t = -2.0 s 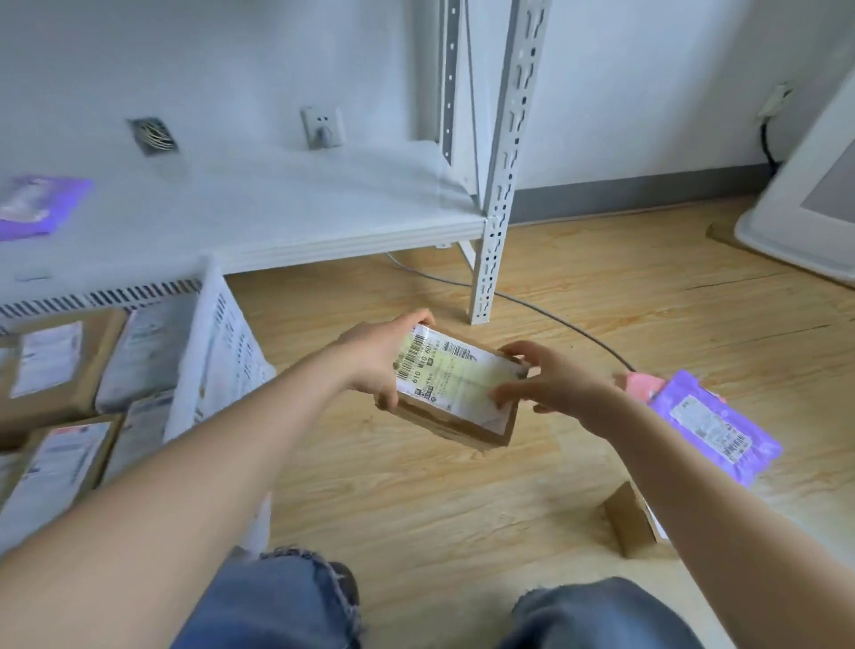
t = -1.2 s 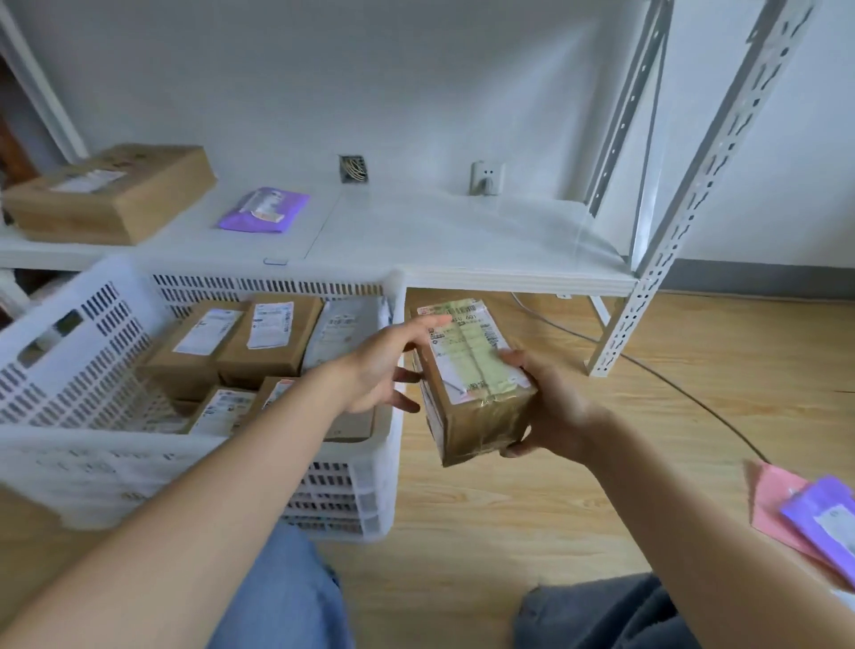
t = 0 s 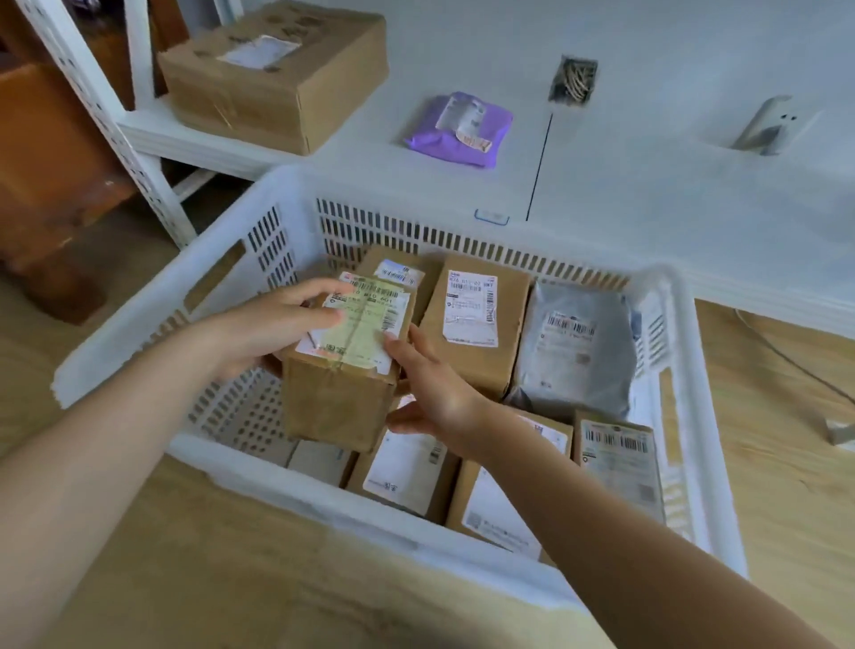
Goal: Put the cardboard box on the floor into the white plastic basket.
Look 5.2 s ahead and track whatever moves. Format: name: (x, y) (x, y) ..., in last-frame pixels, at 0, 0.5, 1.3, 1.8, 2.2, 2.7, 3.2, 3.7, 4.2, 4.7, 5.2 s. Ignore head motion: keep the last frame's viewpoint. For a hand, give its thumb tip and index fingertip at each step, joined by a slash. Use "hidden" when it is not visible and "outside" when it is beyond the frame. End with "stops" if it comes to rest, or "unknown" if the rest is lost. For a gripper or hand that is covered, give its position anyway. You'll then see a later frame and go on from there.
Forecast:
cardboard box with yellow-taped label: (347, 359) (322, 408) (340, 416) stops
left hand: (345, 306)/(362, 286) (322, 397)/(338, 368) (371, 356)/(364, 360) (481, 33)/(436, 14) unknown
right hand: (383, 332)/(386, 322) (359, 406)/(362, 392) (456, 392)/(463, 412) (721, 71)/(786, 120) unknown

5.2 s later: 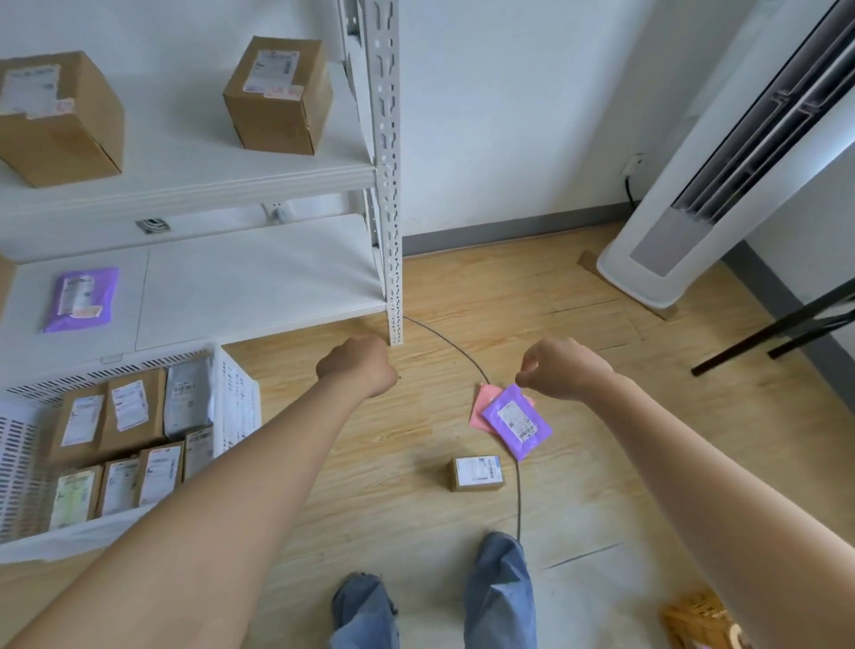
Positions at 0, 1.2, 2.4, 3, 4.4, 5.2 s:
cardboard box with white and blue label: (476, 472) (476, 472) (494, 383) (464, 290) outside outside
left hand: (378, 371)/(381, 369) (456, 445)/(460, 439) (483, 385)/(468, 373) (455, 289)/(415, 258) outside outside
right hand: (519, 374)/(523, 379) (505, 451)/(494, 440) (515, 364)/(523, 349) (474, 258)/(491, 226) outside outside

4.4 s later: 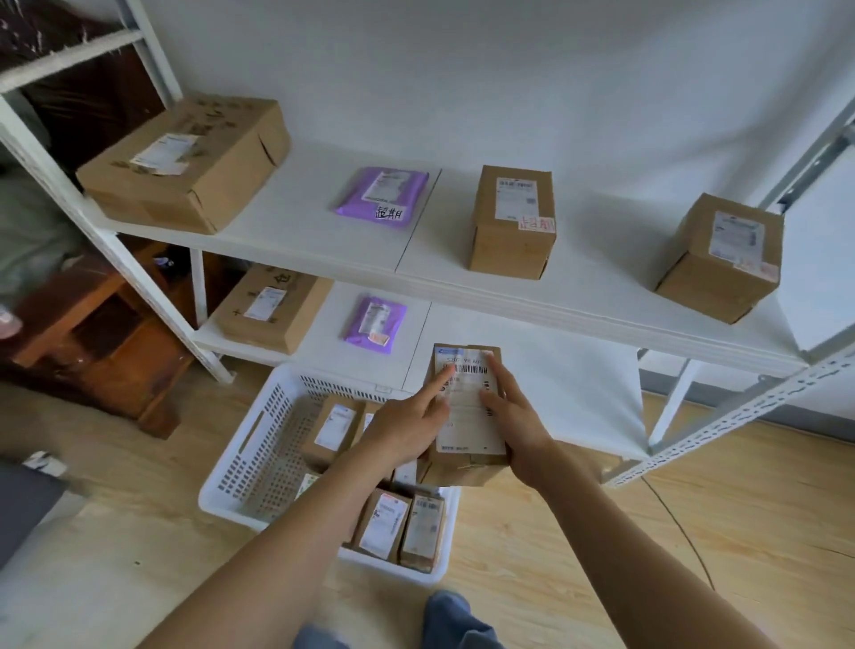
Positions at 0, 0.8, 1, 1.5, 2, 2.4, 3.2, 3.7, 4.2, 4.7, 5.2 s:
cardboard box with white and blue label: (465, 412) (265, 389) (263, 396) (250, 445) (273, 485) (283, 498) (251, 476) (251, 476) hidden hidden hidden
left hand: (447, 394)/(454, 360) (263, 379)/(284, 355) (261, 390)/(274, 364) (241, 444)/(257, 422) (262, 483)/(279, 462) (272, 492)/(284, 481) (237, 409)/(234, 417) (167, 283)/(171, 288) (25, 126)/(17, 133) (141, 128)/(130, 129) (395, 255)/(398, 211)
right hand: (482, 390)/(481, 355) (292, 389)/(302, 361) (289, 400)/(299, 371) (264, 448)/(275, 422) (283, 492)/(292, 470) (288, 492)/(294, 486) (269, 433)/(262, 440) (212, 303)/(209, 326) (97, 125)/(92, 161) (201, 172)/(228, 202) (513, 339)/(540, 373)

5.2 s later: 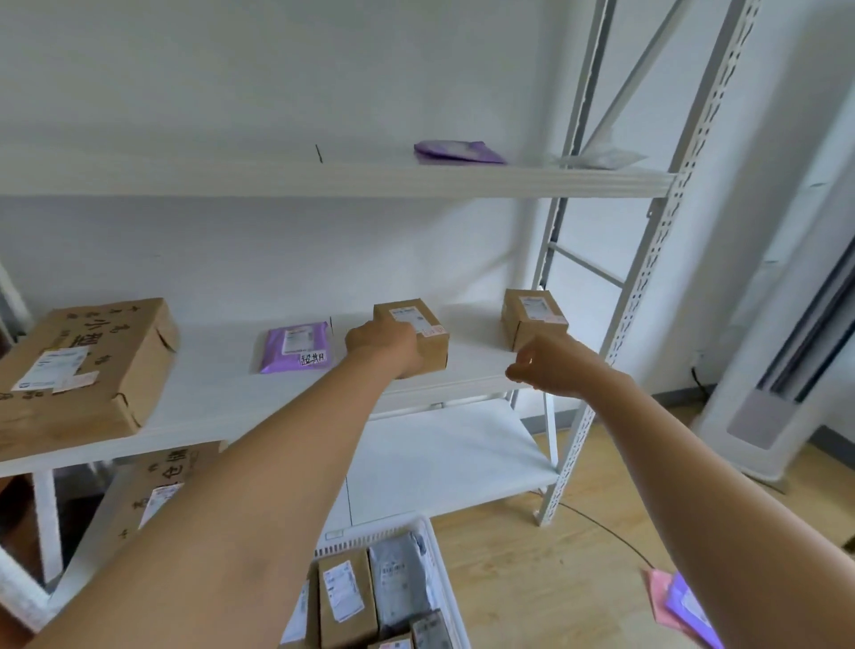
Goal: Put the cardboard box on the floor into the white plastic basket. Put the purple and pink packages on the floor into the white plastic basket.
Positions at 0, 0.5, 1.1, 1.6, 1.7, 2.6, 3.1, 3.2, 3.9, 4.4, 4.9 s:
purple mailer bag: (692, 610) (692, 610) (692, 610) (692, 610) (692, 610) (692, 610) (692, 610) (692, 610) (703, 621) (695, 613) (688, 590)
pink mailer bag: (661, 598) (661, 598) (661, 598) (661, 598) (661, 598) (661, 598) (661, 598) (661, 598) (661, 598) (651, 578) (662, 548)
left hand: (414, 356)/(395, 335) (504, 333)/(501, 335) (601, 352)/(594, 351) (725, 394)/(720, 397) (728, 399)/(726, 403) (747, 432)/(724, 433) (701, 500)/(683, 486) (689, 515)/(673, 500) (674, 606)/(656, 593) (672, 602)/(651, 569) (665, 583)/(642, 561)
right hand: (507, 368)/(523, 382) (587, 345)/(604, 364) (696, 376)/(714, 388) (835, 426)/(834, 428) (836, 429)/(834, 430) (813, 442)/(807, 445) (763, 507)/(751, 501) (743, 520)/(736, 516) (715, 611)/(704, 596) (692, 587)/(684, 577) (694, 575)/(693, 574)

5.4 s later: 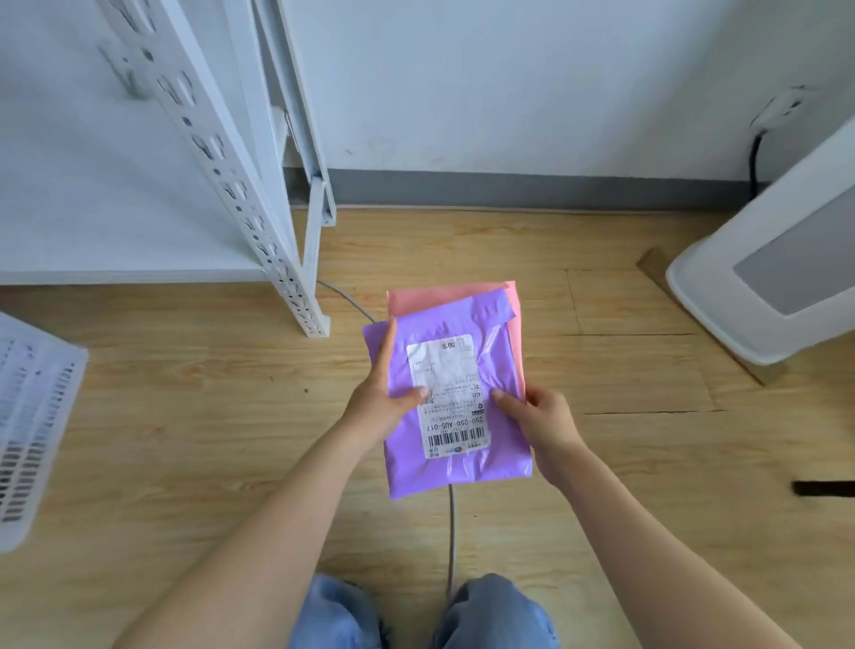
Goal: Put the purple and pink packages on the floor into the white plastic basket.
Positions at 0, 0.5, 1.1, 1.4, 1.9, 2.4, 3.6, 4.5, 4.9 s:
purple mailer bag: (449, 396) hidden hidden hidden hidden hidden hidden outside outside
pink mailer bag: (461, 297) outside hidden hidden hidden hidden hidden outside outside
left hand: (425, 390)/(391, 319) (326, 2)/outside unknown
right hand: (490, 396)/(489, 393) outside unknown

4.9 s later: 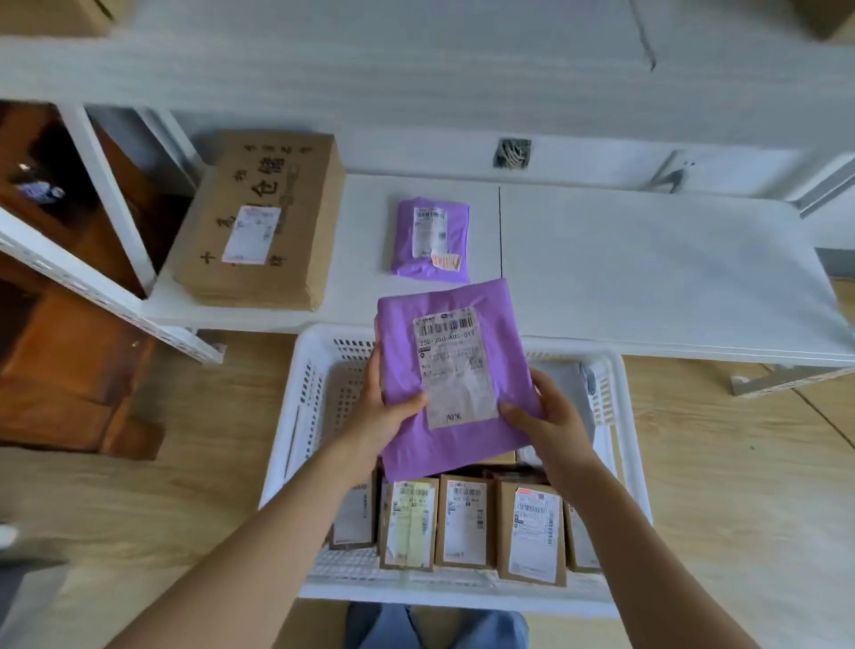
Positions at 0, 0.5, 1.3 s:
purple mailer bag: (453, 375) (480, 404) (392, 403)
pink mailer bag: (444, 400) (441, 365) (479, 403)
left hand: (430, 392)/(395, 345) (461, 409)/(456, 401) (358, 405)/(361, 413)
right hand: (499, 407)/(500, 374) (514, 425)/(514, 432) (429, 418)/(421, 398)

